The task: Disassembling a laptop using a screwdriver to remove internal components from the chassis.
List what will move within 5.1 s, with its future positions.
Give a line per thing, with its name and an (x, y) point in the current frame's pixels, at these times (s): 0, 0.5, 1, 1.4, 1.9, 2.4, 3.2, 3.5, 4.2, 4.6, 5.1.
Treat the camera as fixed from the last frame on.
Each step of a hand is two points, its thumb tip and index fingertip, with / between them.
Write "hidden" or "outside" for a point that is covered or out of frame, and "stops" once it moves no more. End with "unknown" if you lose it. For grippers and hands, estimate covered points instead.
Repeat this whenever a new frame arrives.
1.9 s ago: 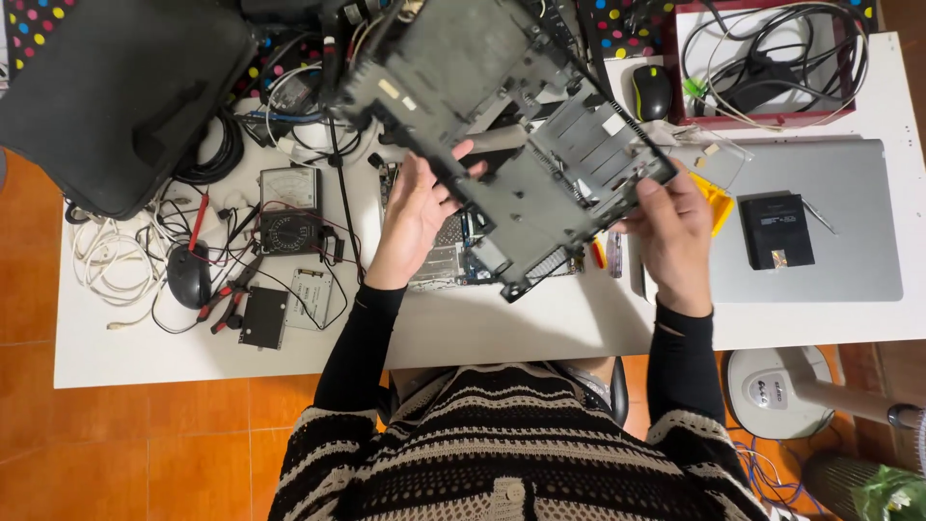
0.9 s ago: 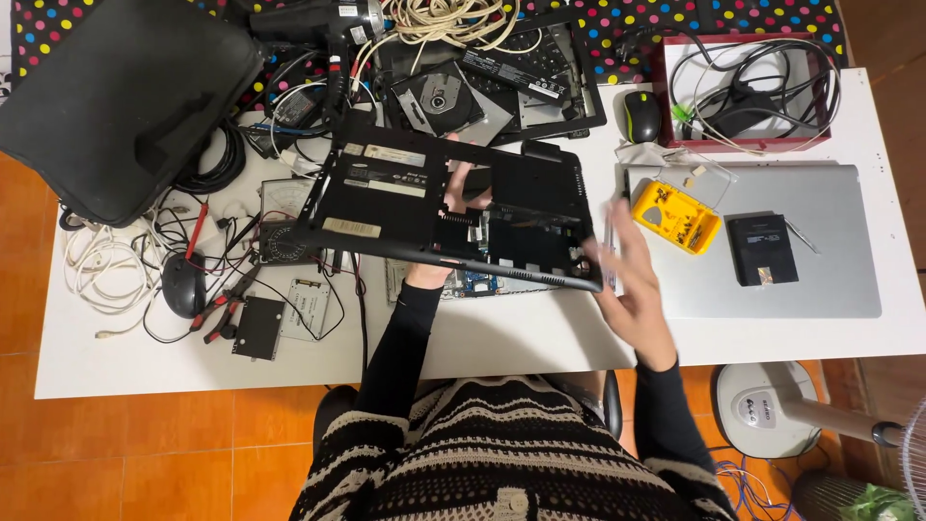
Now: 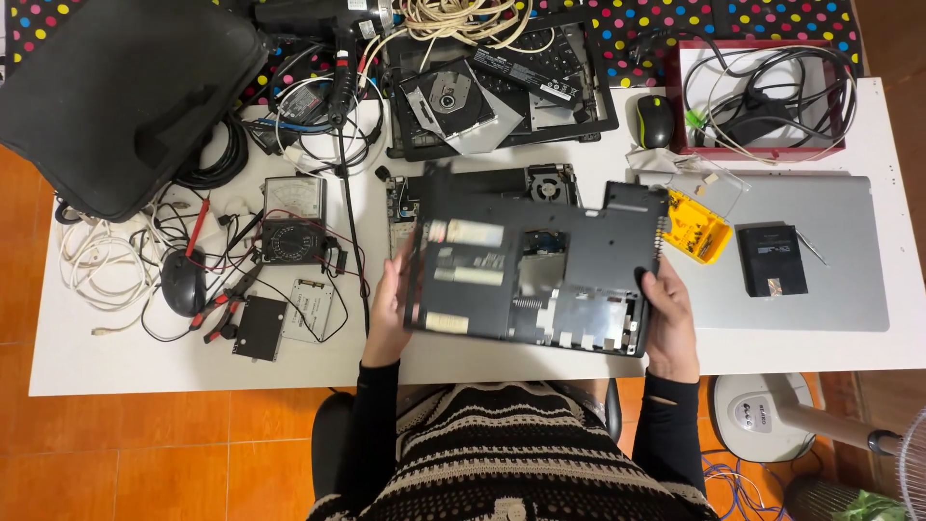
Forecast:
black laptop bottom cover: (532, 263) (503, 272) (516, 241) (494, 215) (487, 212) (482, 206) (482, 202) (484, 210) (485, 205) (486, 205) (488, 220)
left hand: (389, 266)/(413, 240) (416, 269)/(396, 239) (427, 237)/(406, 205) (407, 209)/(388, 180) (409, 209)/(384, 185) (405, 205)/(385, 182) (418, 202)/(390, 172) (449, 209)/(434, 175) (450, 203)/(435, 168) (451, 202)/(436, 167) (468, 209)/(454, 174)
right hand: (644, 275)/(631, 243) (602, 259)/(613, 232) (600, 241)/(619, 207) (565, 211)/(593, 180) (552, 211)/(584, 179) (549, 203)/(578, 171) (552, 201)/(577, 161) (535, 198)/(551, 159) (535, 195)/(547, 155) (538, 194)/(548, 154) (520, 189)/(530, 151)

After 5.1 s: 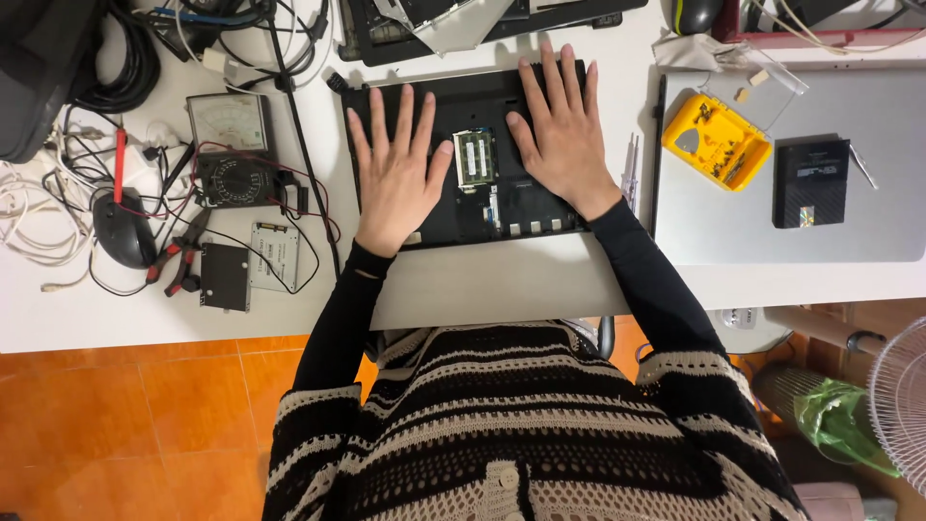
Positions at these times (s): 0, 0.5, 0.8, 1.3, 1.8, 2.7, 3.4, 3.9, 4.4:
black laptop bottom cover: (470, 158) (469, 157) (464, 161) (465, 161) (466, 160) (452, 158) (448, 153) (453, 157) (433, 149)
left hand: (445, 144)/(425, 94) (449, 151)/(422, 98) (445, 183)/(414, 135) (440, 181)/(413, 136) (442, 180)/(415, 133) (477, 178)/(436, 134) (510, 187)/(491, 129) (569, 202)/(561, 136) (555, 203)/(546, 128)
right hand: (511, 116)/(525, 61) (508, 116)/(521, 55) (521, 138)/(531, 87) (527, 146)/(536, 101) (529, 143)/(538, 98) (530, 152)/(537, 115) (590, 132)/(576, 100) (623, 128)/(598, 99) (592, 128)/(578, 101)

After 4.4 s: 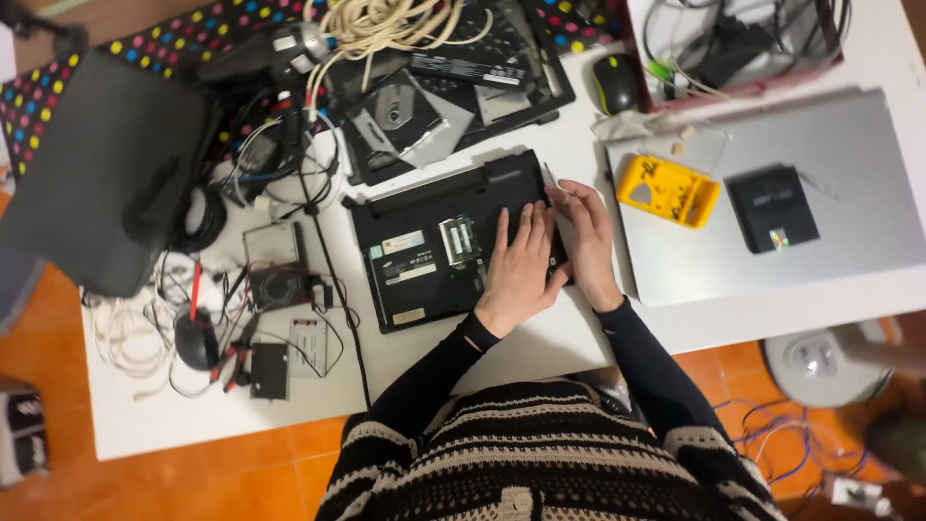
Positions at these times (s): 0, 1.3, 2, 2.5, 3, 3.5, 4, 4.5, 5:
laptop body with motherboard: (457, 242) (457, 242) (457, 242) (445, 247) (430, 249) (434, 249) (433, 247) (437, 245) (443, 240)
left hand: (566, 268)/(542, 209) (344, 192)/(341, 199) (344, 188)/(344, 203) (349, 190)/(351, 207) (326, 187)/(334, 187) (327, 183)/(346, 192) (326, 184)/(346, 197) (351, 184)/(355, 183) (333, 186)/(347, 195)
right hand: (578, 201)/(562, 184) (510, 174)/(519, 137) (515, 170)/(526, 132) (516, 175)/(528, 138) (529, 151)/(536, 131) (541, 149)/(532, 152) (545, 144)/(531, 149) (533, 150)/(527, 157) (518, 156)/(528, 151)

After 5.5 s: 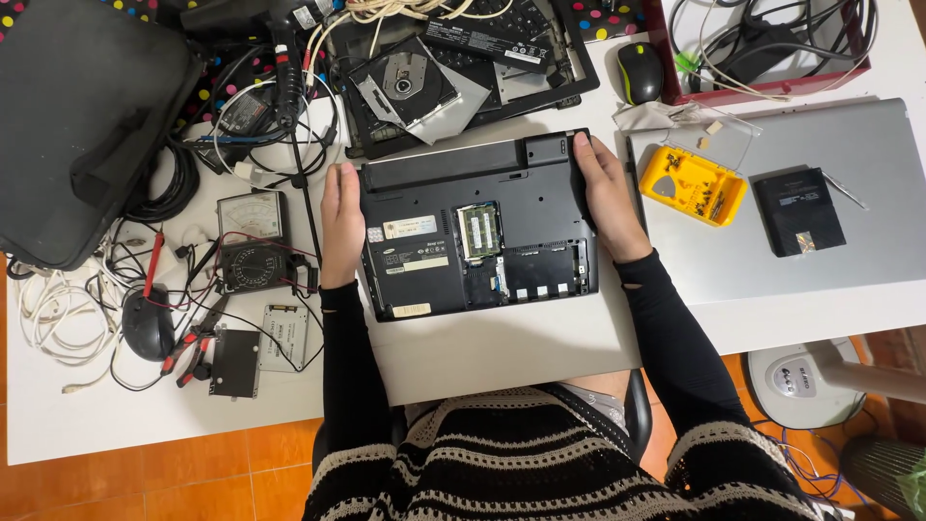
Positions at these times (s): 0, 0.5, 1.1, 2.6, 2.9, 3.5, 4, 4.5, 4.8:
black laptop bottom cover: (477, 227) (475, 228) (476, 227) (471, 218) (474, 217) (469, 191) (475, 191) (479, 189) (482, 184)
laptop body with motherboard: (479, 230) (477, 231) (480, 230) (475, 220) (477, 217) (472, 190) (477, 189) (482, 186) (484, 180)
left hand: (343, 164)/(364, 173) (336, 167)/(361, 177) (332, 162)/(369, 167) (374, 209)/(375, 201) (371, 208)/(376, 196) (356, 214)/(365, 188) (391, 249)/(366, 183) (397, 270)/(365, 189) (393, 266)/(367, 190)
right hand: (582, 138)/(559, 144) (580, 138)/(556, 147) (586, 138)/(562, 155) (559, 164)/(551, 161) (563, 159)/(552, 160) (572, 159)/(556, 149) (577, 161)/(560, 155) (582, 159)/(567, 153) (587, 159)/(570, 152)

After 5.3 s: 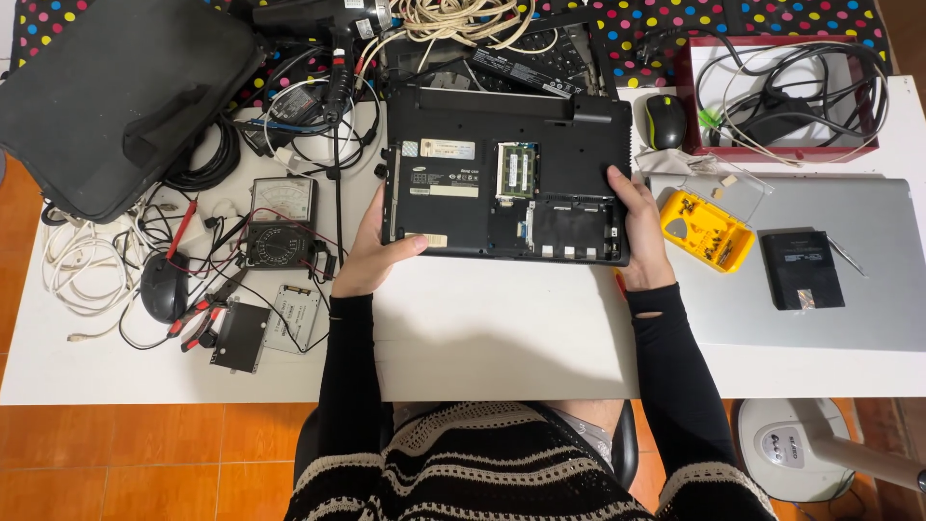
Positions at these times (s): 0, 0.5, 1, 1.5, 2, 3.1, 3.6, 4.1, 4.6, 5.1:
black laptop bottom cover: (509, 175) (488, 160) (490, 154) (484, 152) (476, 141) (494, 147) (499, 168) (485, 186) (482, 203) (487, 212)
laptop body with motherboard: (514, 172) (492, 156) (491, 151) (487, 148) (479, 137) (508, 152) (512, 168) (490, 183) (488, 199) (493, 210)
left hand: (423, 241)/(410, 173) (404, 225)/(389, 167) (398, 226)/(381, 167) (387, 221)/(378, 170) (447, 219)/(444, 206) (462, 241)/(454, 229) (307, 203)/(385, 175) (370, 184)/(398, 184) (371, 189)/(390, 203) (379, 203)/(387, 217)
right hand: (614, 169)/(603, 167) (591, 220)/(589, 147) (607, 208)/(600, 144) (599, 207)/(581, 156) (575, 220)/(570, 157) (593, 175)/(579, 171) (594, 178)/(584, 173) (597, 165)/(579, 161) (592, 166)/(568, 174) (590, 169)/(575, 182)

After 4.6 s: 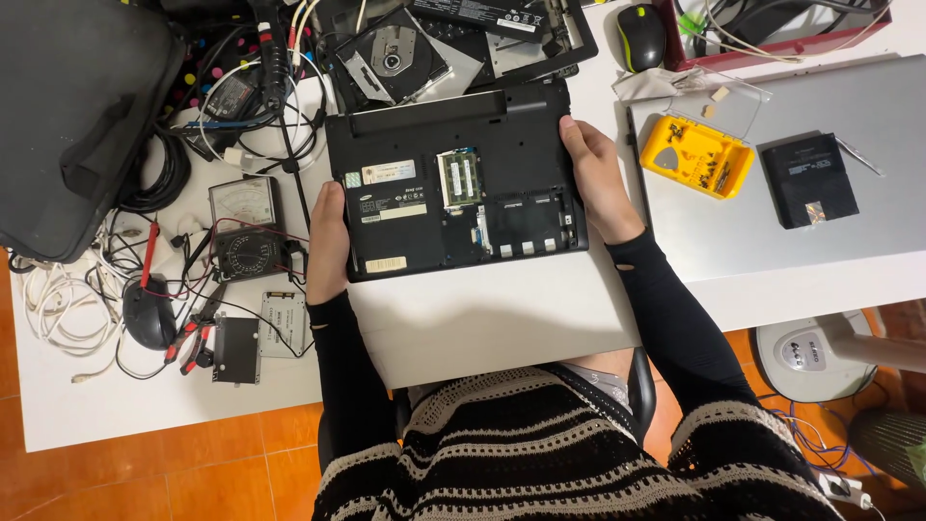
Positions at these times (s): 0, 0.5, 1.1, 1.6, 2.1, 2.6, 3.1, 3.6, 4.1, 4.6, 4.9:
black laptop bottom cover: (454, 179) (462, 188) (462, 197) (463, 202) (467, 204) (468, 207) (465, 203) (465, 206) (477, 212) (477, 203) (480, 203)
laptop body with motherboard: (457, 178) (466, 188) (465, 197) stops
left hand: (333, 185)/(357, 195) (345, 197)/(359, 210) (348, 189)/(355, 203) (361, 191)/(358, 206) (360, 191)/(354, 195) (416, 204)/(387, 163) (414, 198)/(387, 158) (420, 191)/(372, 145) (477, 201)/(471, 155) (444, 178)/(428, 146) (423, 173)/(418, 165)
right hand: (568, 120)/(545, 130) (567, 123)/(554, 137) (553, 134)/(564, 128) (547, 144)/(561, 129) (548, 145)/(569, 118) (517, 171)/(528, 119) (515, 170)/(528, 117) (515, 172)/(527, 120) (493, 194)/(485, 148) (513, 169)/(516, 116) (517, 168)/(521, 116)

